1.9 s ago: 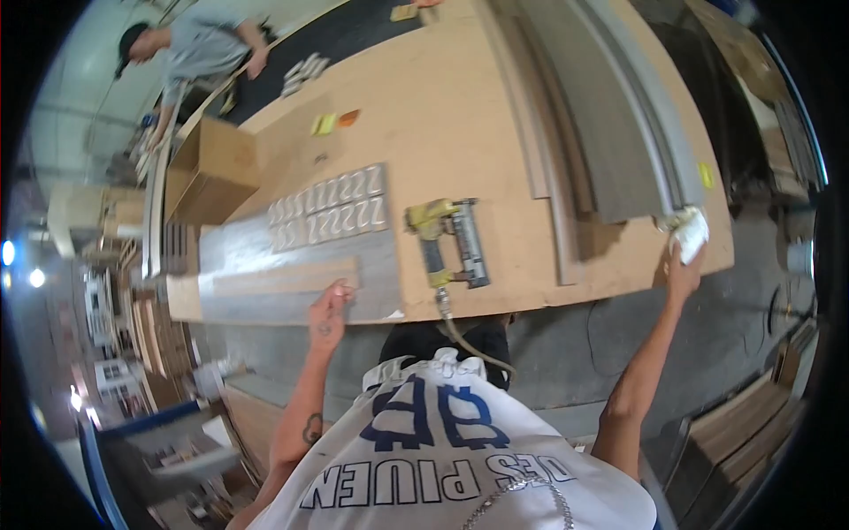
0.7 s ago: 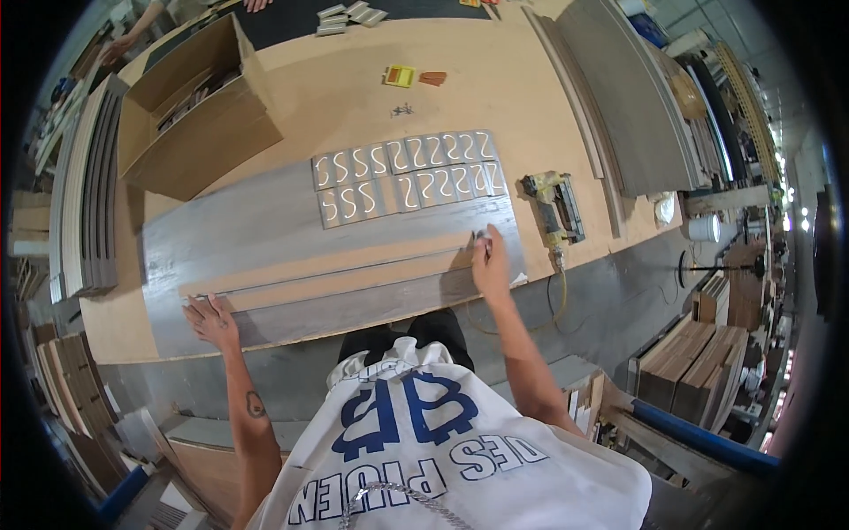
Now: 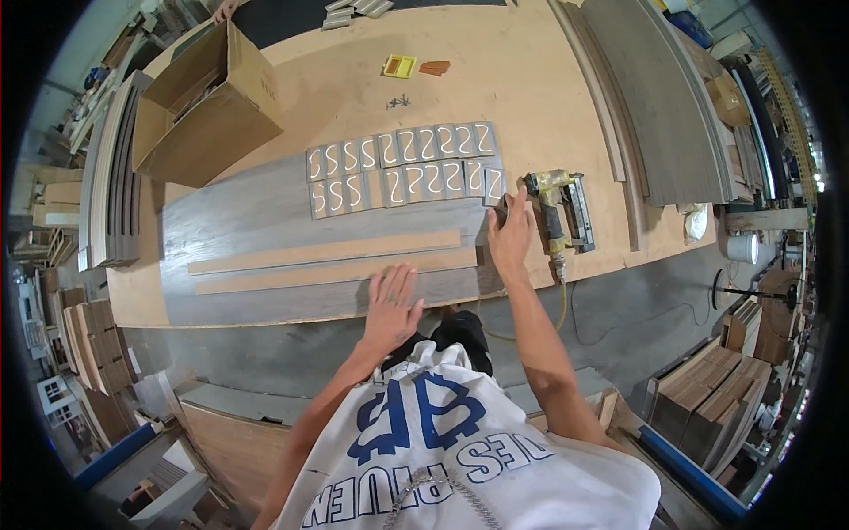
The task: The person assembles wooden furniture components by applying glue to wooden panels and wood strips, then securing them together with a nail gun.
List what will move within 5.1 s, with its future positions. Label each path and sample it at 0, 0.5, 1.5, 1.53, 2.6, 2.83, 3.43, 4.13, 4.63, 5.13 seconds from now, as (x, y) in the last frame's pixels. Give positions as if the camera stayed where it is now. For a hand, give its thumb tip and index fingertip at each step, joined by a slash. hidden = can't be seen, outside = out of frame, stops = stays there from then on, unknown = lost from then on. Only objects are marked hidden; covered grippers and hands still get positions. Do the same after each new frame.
small gray wood block with glue: (494, 185) (500, 201) (492, 251) (491, 251) (485, 276) stops
left hand: (417, 302)/(405, 268) (434, 296)/(427, 261) (436, 294)/(433, 267) (437, 294)/(433, 268) unknown
right hand: (496, 215)/(527, 188) (494, 225)/(531, 200) (502, 270)/(528, 240) (502, 271)/(527, 240) (477, 288)/(487, 244) (477, 288)/(488, 243) (479, 286)/(473, 241) (467, 291)/(497, 263) (463, 292)/(489, 268) (546, 202)/(572, 184)

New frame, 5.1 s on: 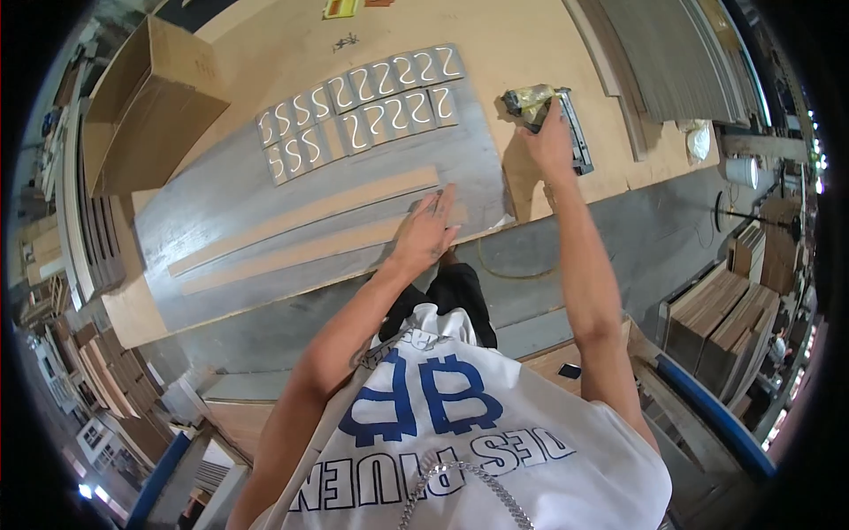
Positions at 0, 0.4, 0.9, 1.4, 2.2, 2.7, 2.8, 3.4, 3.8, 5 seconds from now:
yellow pneumatic nail gun: (547, 122) (514, 237) (506, 246) (498, 233) (471, 259) (471, 258) (471, 257) (473, 239) (544, 133) (544, 133)
long thin wood strip: (322, 246) (314, 250) (308, 253) (307, 251) (307, 253) (307, 252) (307, 253) (301, 253) (313, 249) (313, 249)
small gray wood block with glue: (444, 106) (444, 106) (444, 106) (444, 106) (444, 106) (444, 106) (444, 106) (444, 106) (444, 106) (449, 181)
left hand: (455, 228)/(447, 181) (457, 231)/(453, 182) (451, 233)/(451, 181) (459, 230)/(456, 180) (429, 238)/(426, 206) (428, 238)/(426, 206) (429, 238)/(426, 206) (434, 238)/(428, 205) (408, 200)/(402, 169) (404, 212)/(392, 174)
right hand: (529, 123)/(555, 100) (511, 234)/(512, 234) (493, 247)/(504, 259) (488, 230)/(498, 242) (458, 262)/(467, 266) (456, 262)/(469, 268) (457, 259)/(471, 264) (463, 240)/(473, 235) (480, 143)/(496, 116) (458, 192)/(460, 165)

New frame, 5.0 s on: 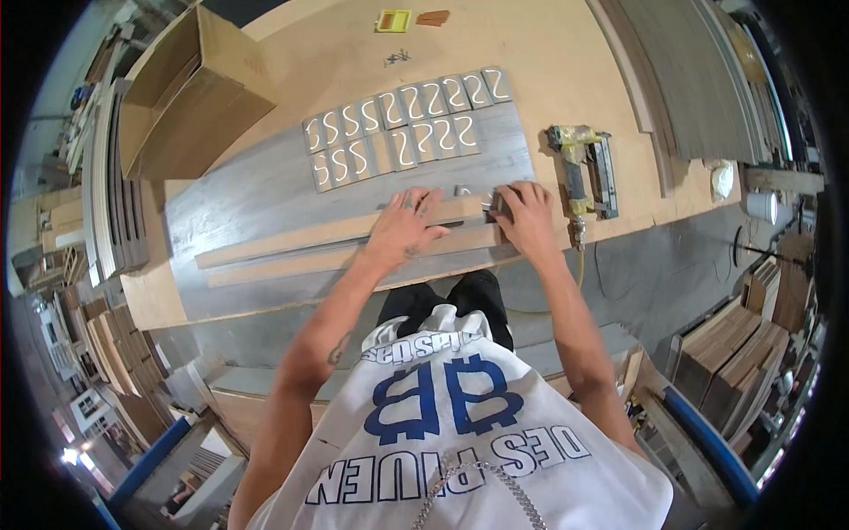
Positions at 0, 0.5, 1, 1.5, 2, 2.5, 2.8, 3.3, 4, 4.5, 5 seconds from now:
yellow pneumatic nail gun: (582, 167) (582, 167) (582, 167) (582, 167) (582, 167) (582, 167) (582, 167) (582, 167) (536, 215) (517, 223) (510, 221)
left hand: (445, 231)/(436, 193) (442, 219)/(435, 188) (442, 221)/(437, 188) (442, 219)/(437, 189) (463, 216)/(462, 184) (459, 215)/(460, 185) unknown
right hand: (497, 216)/(501, 191) (487, 215)/(482, 185) (486, 215)/(480, 185) (486, 212)/(477, 185) (487, 206)/(488, 178) (490, 201)/(495, 180) (489, 197)/(495, 179) (494, 196)/(503, 173) (546, 221)/(548, 221) (519, 230)/(529, 241) (517, 228)/(529, 244)

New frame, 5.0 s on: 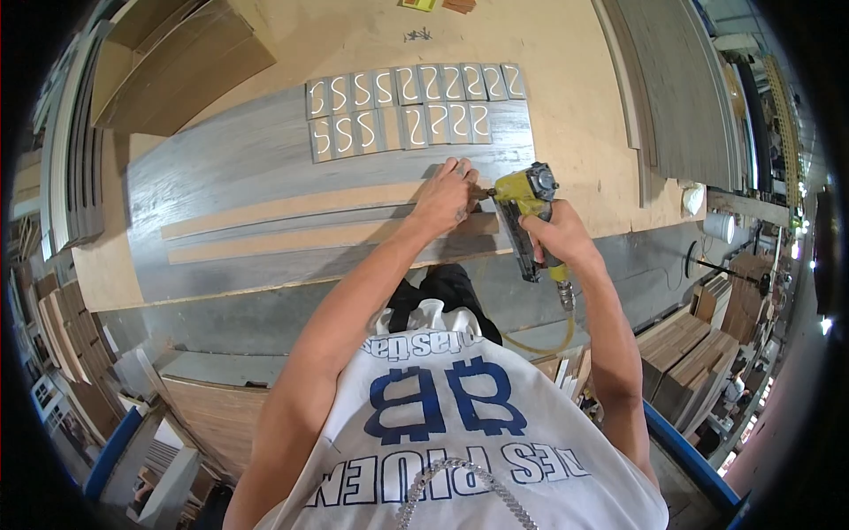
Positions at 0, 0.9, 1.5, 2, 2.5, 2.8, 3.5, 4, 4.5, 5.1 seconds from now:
yellow pneumatic nail gun: (525, 213) (528, 228) (499, 219) (497, 211) (510, 200) (577, 164) (587, 172) stops
long thin wood strip: (329, 236) (329, 236) (329, 236) (329, 236) (329, 236) (329, 236) (293, 244) (377, 190) (306, 191) (301, 188)
long thin wood strip: (321, 201) (321, 201) (316, 202) (315, 203) (317, 203) (325, 201) (285, 219) (377, 221) (316, 225) (316, 235)
left hand: (472, 202)/(473, 176) (447, 206)/(449, 174) (451, 207)/(454, 176) (454, 206)/(455, 176) (455, 204)/(453, 172) (416, 209)/(409, 175) (298, 225)/(315, 203) (259, 253)/(254, 229) (301, 225)/(299, 201) (395, 244)/(390, 211)
right hand: (525, 220)/(535, 237) (527, 236)/(530, 249) (498, 229)/(500, 238) (498, 220)/(502, 231) (512, 212)/(519, 217) (554, 187)/(575, 165) (473, 270)/(455, 212) (574, 218)/(518, 134) (494, 203)/(496, 214) (475, 153)/(491, 138)

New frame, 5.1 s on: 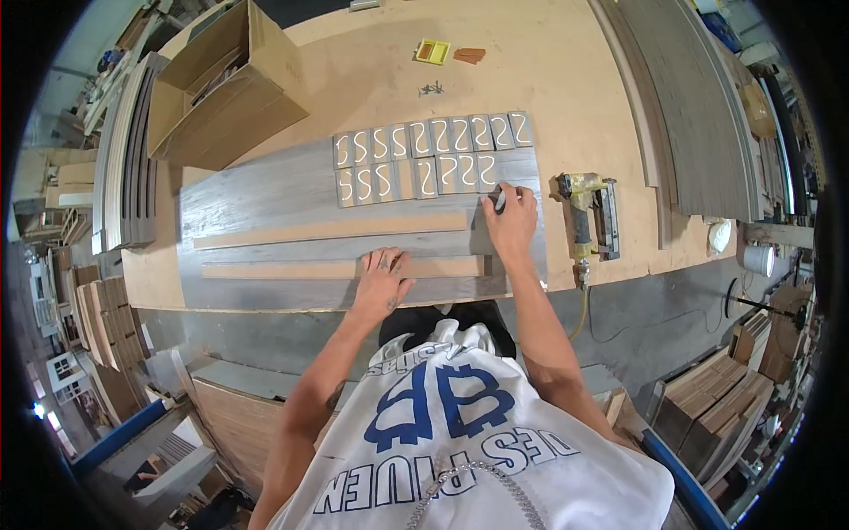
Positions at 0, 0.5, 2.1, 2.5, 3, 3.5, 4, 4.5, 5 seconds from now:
small gray wood block with glue: (488, 171) (501, 182) (489, 254) stops
left hand: (411, 284)/(407, 254) (416, 283)/(411, 255) (441, 272)/(445, 243) (458, 277)/(459, 239) (459, 271)/(466, 241) (464, 270)/(469, 241) stops
right hand: (488, 201)/(504, 187) (507, 199)/(530, 193) (488, 269)/(487, 240) (489, 271)/(485, 246) (472, 268)/(487, 250) (478, 267)/(488, 249) (481, 262)/(490, 245) (482, 276)/(486, 255) (486, 271)/(488, 238)

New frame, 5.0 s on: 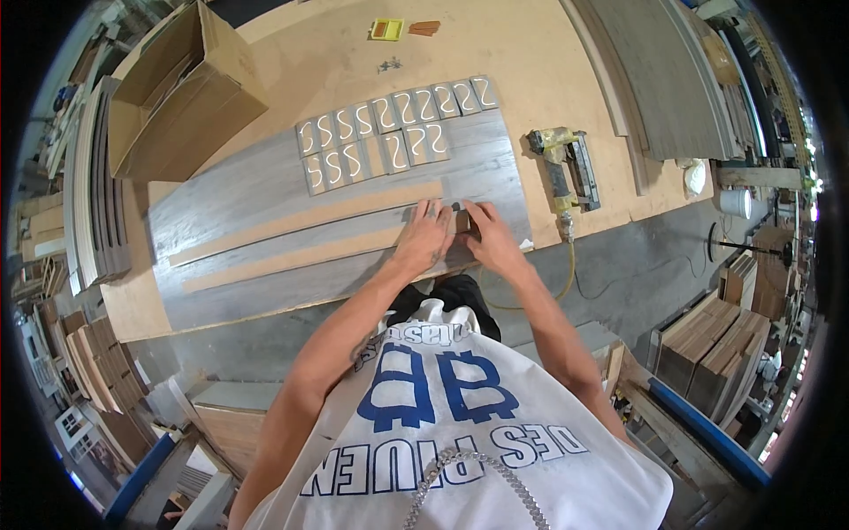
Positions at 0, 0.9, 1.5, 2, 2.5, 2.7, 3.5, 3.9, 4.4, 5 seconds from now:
yellow pneumatic nail gun: (564, 166) (564, 166) (564, 166) (564, 166) (564, 166) (566, 162) (501, 254) (500, 252) (498, 238) (488, 259)
left hand: (449, 238)/(447, 208) (450, 242)/(447, 210) (450, 240)/(447, 210) (450, 238)/(445, 210) (450, 238)/(444, 211) (455, 239)/(448, 212) (454, 240)/(451, 212) (452, 241)/(452, 213) (457, 240)/(453, 216) (434, 245)/(430, 216)
right hand: (468, 238)/(465, 204) (472, 237)/(462, 210) (460, 239)/(469, 214) (460, 244)/(465, 223) (500, 216)/(512, 195) (549, 179)/(573, 160) (497, 249)/(505, 262) (496, 251)/(500, 258) (491, 234)/(501, 254) (484, 262)/(488, 263)

